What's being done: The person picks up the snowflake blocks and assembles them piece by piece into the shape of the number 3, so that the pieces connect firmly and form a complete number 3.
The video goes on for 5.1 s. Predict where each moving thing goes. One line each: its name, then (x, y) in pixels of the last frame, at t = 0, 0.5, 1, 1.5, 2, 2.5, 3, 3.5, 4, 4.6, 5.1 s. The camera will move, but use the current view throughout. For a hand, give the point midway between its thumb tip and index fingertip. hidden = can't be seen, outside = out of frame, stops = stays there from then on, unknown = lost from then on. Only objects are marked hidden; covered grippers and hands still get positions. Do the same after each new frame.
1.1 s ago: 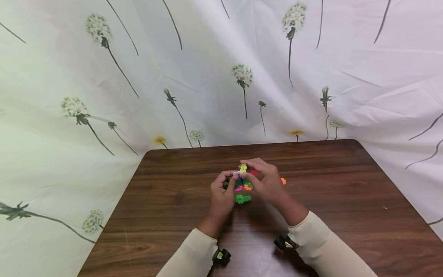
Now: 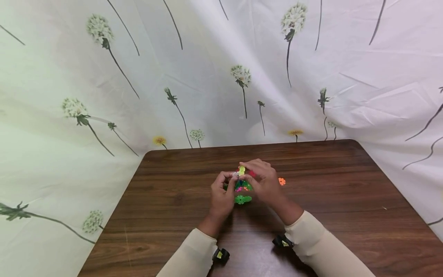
yellow snowflake block: (242, 171) (240, 169) (235, 169) (232, 167) (230, 167) (229, 166) (229, 167) (229, 167) (230, 167) stops
white snowflake block: (247, 178) (247, 178) (247, 178) (247, 178) (247, 178) (247, 177) (247, 177) (247, 177) (248, 174) (248, 165) (247, 161)
left hand: (228, 176) (228, 172) (228, 170) (225, 168) (222, 168) (221, 168) (222, 168) (221, 168) (223, 169) stops
right hand: (231, 170) (232, 167) (235, 164) (246, 159) (242, 165) (238, 173) (239, 178) (240, 179) (237, 173) (239, 165) (239, 162)

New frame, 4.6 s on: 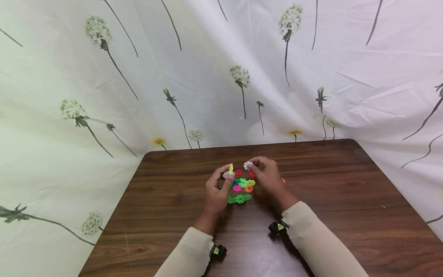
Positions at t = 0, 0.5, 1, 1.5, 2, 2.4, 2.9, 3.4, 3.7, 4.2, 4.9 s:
white snowflake block: (248, 165) (246, 162) (242, 161) (239, 162) (236, 165) (236, 165) (231, 163) (228, 162) (229, 162) stops
right hand: (238, 165) (238, 163) (234, 162) (231, 164) (228, 167) (228, 168) (230, 163) (245, 157) (246, 161) (244, 168) (243, 176)

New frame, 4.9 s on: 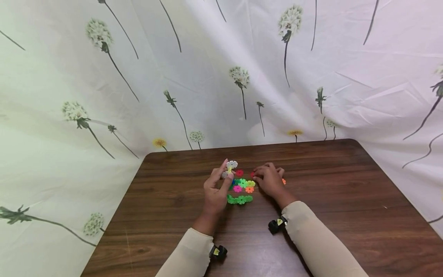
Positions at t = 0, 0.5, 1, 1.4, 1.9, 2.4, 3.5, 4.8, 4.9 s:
red snowflake block: (254, 175) (256, 175) (256, 169) (252, 164) (247, 163) (244, 164) (239, 163) stops
right hand: (243, 177) (244, 176) (242, 168) (239, 163) (233, 164) (231, 164) stops

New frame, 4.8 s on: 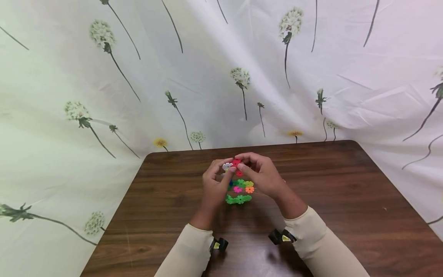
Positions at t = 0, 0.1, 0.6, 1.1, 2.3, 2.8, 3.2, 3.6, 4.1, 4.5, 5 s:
red snowflake block: (239, 175) (239, 175) (239, 175) (239, 175) (241, 174) (243, 174) (247, 172) (250, 164) (248, 159) stops
right hand: (228, 164) (229, 163) (243, 155) (237, 166) (231, 174) (234, 174) (237, 171) (240, 165) (239, 159) stops

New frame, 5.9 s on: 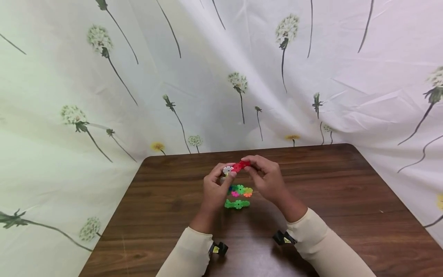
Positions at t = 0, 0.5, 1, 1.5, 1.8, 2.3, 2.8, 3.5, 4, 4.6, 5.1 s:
red snowflake block: (237, 168) (237, 168) (237, 168) (237, 168) (230, 165) (231, 165) (232, 166) (231, 166) stops
red snowflake block: (244, 164) (244, 164) (243, 166) (243, 166) (235, 162) (237, 162) (238, 163) (237, 164) (236, 163) stops
pink snowflake block: (235, 194) (235, 194) (235, 194) (235, 194) (235, 194) (235, 194) (235, 194) (243, 182) (249, 173) (250, 163) (249, 164)
left hand: (227, 169) (227, 169) (227, 169) (225, 167) (220, 165) (222, 165) (222, 165) (222, 166) (222, 165) (221, 166) (219, 163)
right hand: (233, 166) (233, 166) (236, 169) (236, 168) (242, 163) (232, 182) (228, 189) (228, 191) (236, 172) (237, 163) (236, 164)

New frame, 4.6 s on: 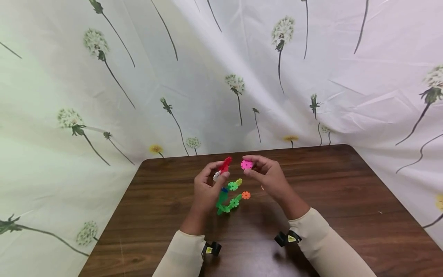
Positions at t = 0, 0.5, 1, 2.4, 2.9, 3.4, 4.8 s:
red snowflake block: (228, 161) (231, 162) (234, 165) (236, 168) (231, 166) (227, 163) (225, 163)
pink snowflake block: (246, 165) (245, 166) (245, 166) (245, 169) (239, 166) (235, 163) (234, 163)
right hand: (234, 165) (233, 166) (233, 165) (232, 167) (233, 165) (246, 162) (264, 174)

